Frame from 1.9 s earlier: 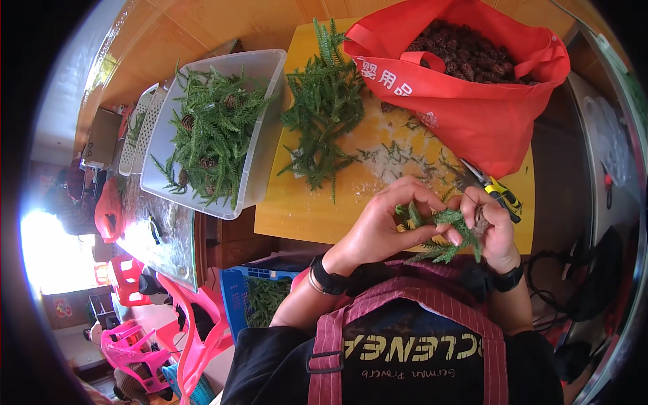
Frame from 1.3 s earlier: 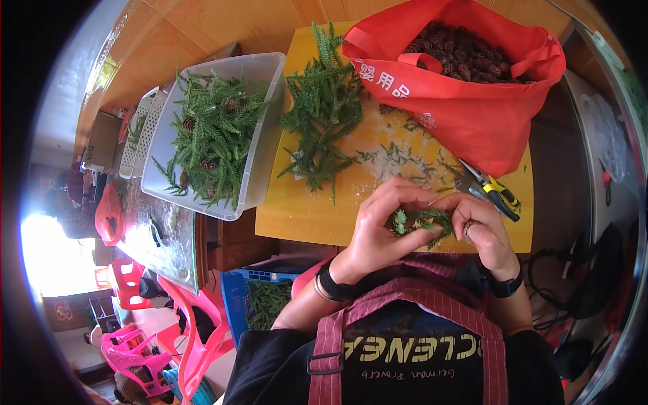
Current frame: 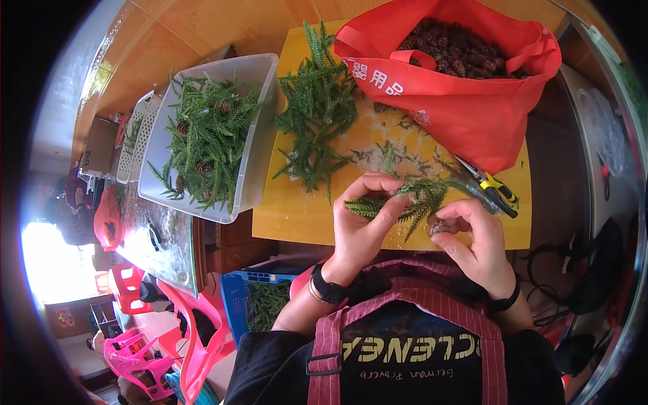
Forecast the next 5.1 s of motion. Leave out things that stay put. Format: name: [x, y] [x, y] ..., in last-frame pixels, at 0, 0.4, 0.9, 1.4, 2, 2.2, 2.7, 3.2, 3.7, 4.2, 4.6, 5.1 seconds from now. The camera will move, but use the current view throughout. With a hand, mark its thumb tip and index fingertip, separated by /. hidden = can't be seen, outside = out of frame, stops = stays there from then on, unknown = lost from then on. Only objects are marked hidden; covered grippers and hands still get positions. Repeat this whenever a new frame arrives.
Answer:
green artificial fir sprig: [409, 197] [408, 197] [407, 199] [407, 203] [410, 206] [411, 203] [413, 204] [412, 198] [416, 195] [424, 191] stops
small wired pine cone: [438, 225] [432, 223] [458, 220] [434, 228] [446, 221] [451, 219] [454, 217] [453, 208] [446, 208] [452, 203] stops
left hand: [403, 199]/[399, 187] [402, 198]/[398, 190] [392, 195]/[388, 191] [405, 197]/[402, 192] [417, 210]/[409, 194] [421, 208]/[409, 179] [418, 214]/[413, 194] [416, 217]/[409, 204] [420, 224]/[417, 213] [413, 217]/[410, 211] [428, 230]/[419, 199] [420, 221]/[414, 205]
right hand: [433, 239]/[438, 217] [427, 232]/[440, 212] [463, 226]/[455, 205] [432, 235]/[434, 213] [451, 220]/[439, 200] [462, 215]/[448, 194] [463, 215]/[450, 193] [463, 203]/[449, 187] [451, 205]/[441, 186] [460, 196]/[447, 179] [455, 196]/[445, 179] [454, 194]/[444, 182]

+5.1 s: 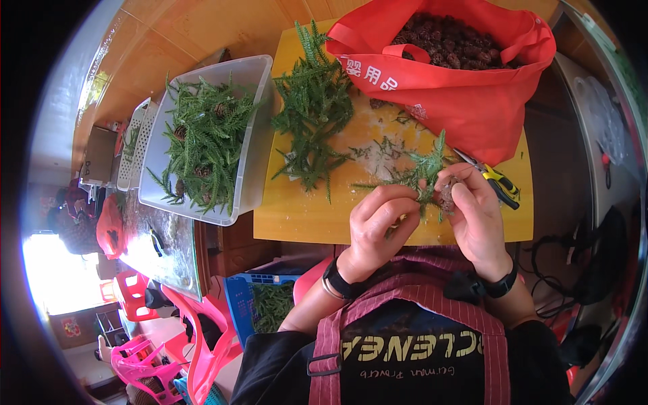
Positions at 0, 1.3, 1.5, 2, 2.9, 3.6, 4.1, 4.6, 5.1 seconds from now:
green artificial fir sprig: [421, 180] [403, 186] [404, 187] [407, 190] [413, 193] [420, 189] [422, 198] [433, 207] [433, 203]
small wired pine cone: [448, 194] [432, 208] [431, 207] [421, 199] [427, 193] [427, 202] hidden hidden hidden
left hand: [421, 215]/[414, 200] [388, 187]/[384, 177] [391, 187]/[388, 179] [403, 197]/[398, 188] [409, 199]/[403, 187] [412, 215]/[407, 202] [413, 224]/[417, 212] [421, 235]/[435, 222] [432, 239]/[439, 229]
right hand: [453, 187]/[443, 175] [433, 218]/[434, 193] [429, 218]/[438, 189] [419, 208]/[432, 177] [431, 202]/[432, 172] [427, 214]/[437, 186] [440, 220]/[434, 178] [443, 239]/[445, 212] [445, 239]/[457, 221]

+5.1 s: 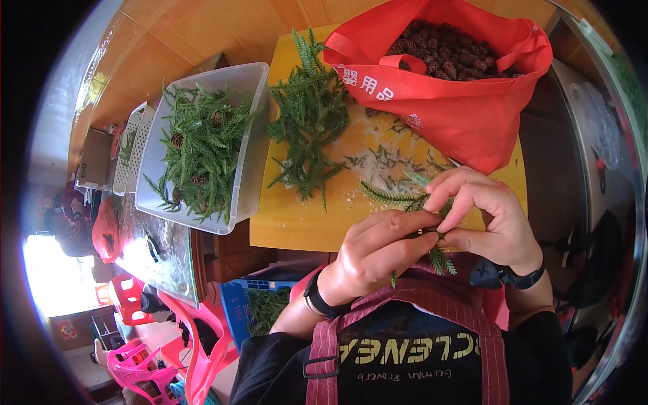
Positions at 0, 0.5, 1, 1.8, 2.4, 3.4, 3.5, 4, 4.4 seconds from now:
green artificial fir sprig: [427, 215] [429, 210] [427, 211] [430, 235] [425, 244] [413, 250] [412, 251] [400, 265] [400, 265]
small wired pine cone: hidden hidden hidden [421, 238] [418, 244] [417, 241] [416, 241] [405, 262] [405, 265]
yellow and black needle-nose pliers: [484, 185] [484, 185] [484, 185] [482, 184] [510, 195] [484, 209] [484, 208] [481, 211] [480, 216]
left hand: [426, 248]/[434, 240] [420, 235]/[427, 228] [420, 239]/[426, 229] [412, 241]/[409, 218] [410, 246]/[403, 219] [414, 253]/[405, 224] [409, 254]/[407, 225] [400, 265]/[397, 234] [400, 269]/[398, 239]
right hand: [440, 250]/[451, 231] [431, 232]/[454, 227] [441, 237]/[443, 230] [492, 215]/[497, 190] [520, 222]/[527, 215] [515, 224]/[524, 211] [517, 225]/[526, 210] [514, 225]/[521, 207] [511, 226]/[521, 208]

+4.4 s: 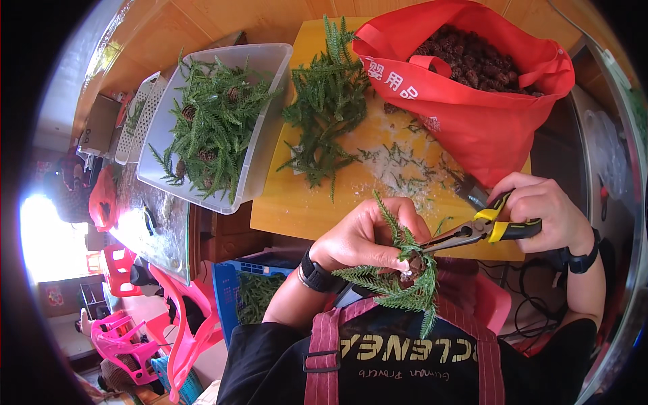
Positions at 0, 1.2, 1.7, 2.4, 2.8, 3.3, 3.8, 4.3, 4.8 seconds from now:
green artificial fir sprig: [407, 265] [423, 218] [405, 204] [420, 256] [427, 245] [420, 259] [419, 241] [437, 222] [423, 260]
small wired pine cone: [412, 265] hidden hidden [424, 247] [426, 249] [428, 252] [422, 232] [425, 241] [428, 250]
yellow and black needle-nose pliers: [487, 226] [494, 225] [498, 222] [466, 217] [465, 223] stops
left hand: [407, 269]/[407, 238] [416, 219]/[422, 206] [397, 204]/[395, 188] [422, 251]/[416, 220] [427, 243]/[427, 223] [423, 249]/[425, 225] [417, 233]/[417, 205] [418, 224]/[432, 210] [426, 249]/[430, 225]
right hand: [516, 240]/[528, 223] [509, 250]/[524, 245] [510, 263]/[508, 248] [460, 243]/[459, 214] [451, 221]/[457, 214] [455, 232]/[450, 220] [457, 214]/[454, 198] [457, 206]/[464, 201] [458, 241]/[455, 214]

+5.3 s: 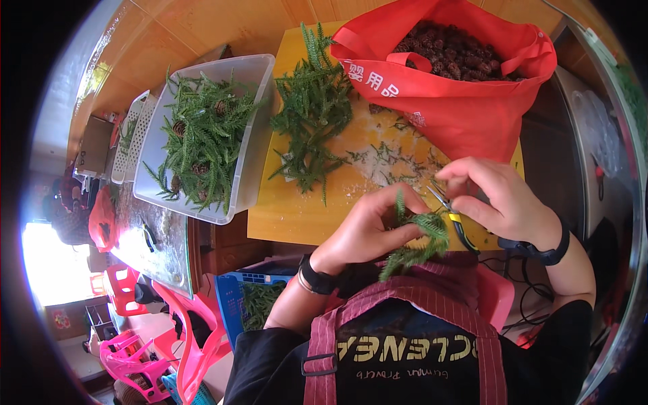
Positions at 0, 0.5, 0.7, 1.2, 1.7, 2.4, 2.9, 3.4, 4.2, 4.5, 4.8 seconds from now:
green artificial fir sprig: [421, 235] [428, 224] [422, 232] [427, 225] [422, 250] [426, 234] [428, 242] [423, 227] [426, 243] [424, 233] [419, 233]
small wired pine cone: hidden hidden hidden hidden [423, 245] [427, 239] [430, 235] [429, 235] [428, 237] [424, 230] [419, 225]
right hand: [456, 206]/[453, 189] [456, 202]/[462, 198] [455, 206]/[458, 196] [457, 210]/[463, 202] [452, 216]/[448, 204] [454, 205]/[449, 197] [453, 202]/[453, 199] [447, 198]/[450, 190] [452, 199]/[443, 202] [450, 197]/[444, 201] [456, 197]/[451, 190]

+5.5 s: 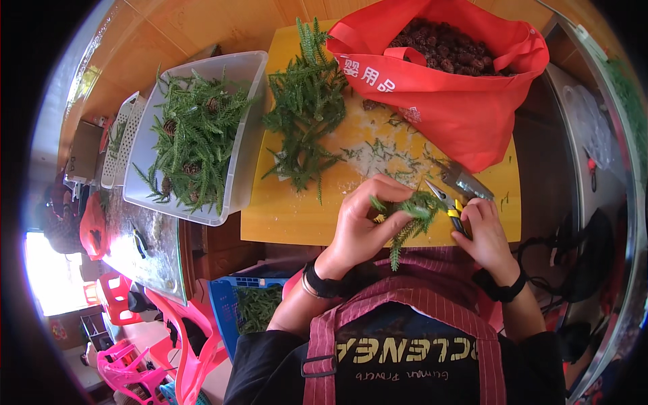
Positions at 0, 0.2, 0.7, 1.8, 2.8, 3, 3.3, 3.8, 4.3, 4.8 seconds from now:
green artificial fir sprig: [410, 216] [406, 211] [386, 209] [392, 219] [391, 221] [387, 218] [382, 219] [382, 224] [369, 214] [378, 217]
small wired pine cone: [410, 208] [408, 206] [380, 205] [390, 213] [389, 215] hidden hidden hidden hidden hidden
yellow and black needle-nose pliers: [454, 209] [459, 208] [438, 199] [445, 207] [446, 210] [445, 217] [445, 228] [438, 243] [441, 237] [438, 208]
left hand: [405, 213]/[403, 198] [402, 210]/[396, 191] [378, 202]/[373, 187] [388, 210]/[386, 197] [388, 213]/[386, 200] [389, 217]/[385, 205] [388, 217]/[383, 209] [386, 220]/[386, 211] [371, 207]/[374, 201] [381, 211]/[381, 202]
right hand: [461, 234]/[468, 217] [472, 228]/[478, 216] [449, 218]/[459, 214] [455, 222]/[467, 215] [456, 226]/[470, 222] [454, 232]/[469, 229] [454, 244]/[460, 243] [465, 245]/[457, 266] [471, 253]/[461, 269] [449, 233]/[453, 219]

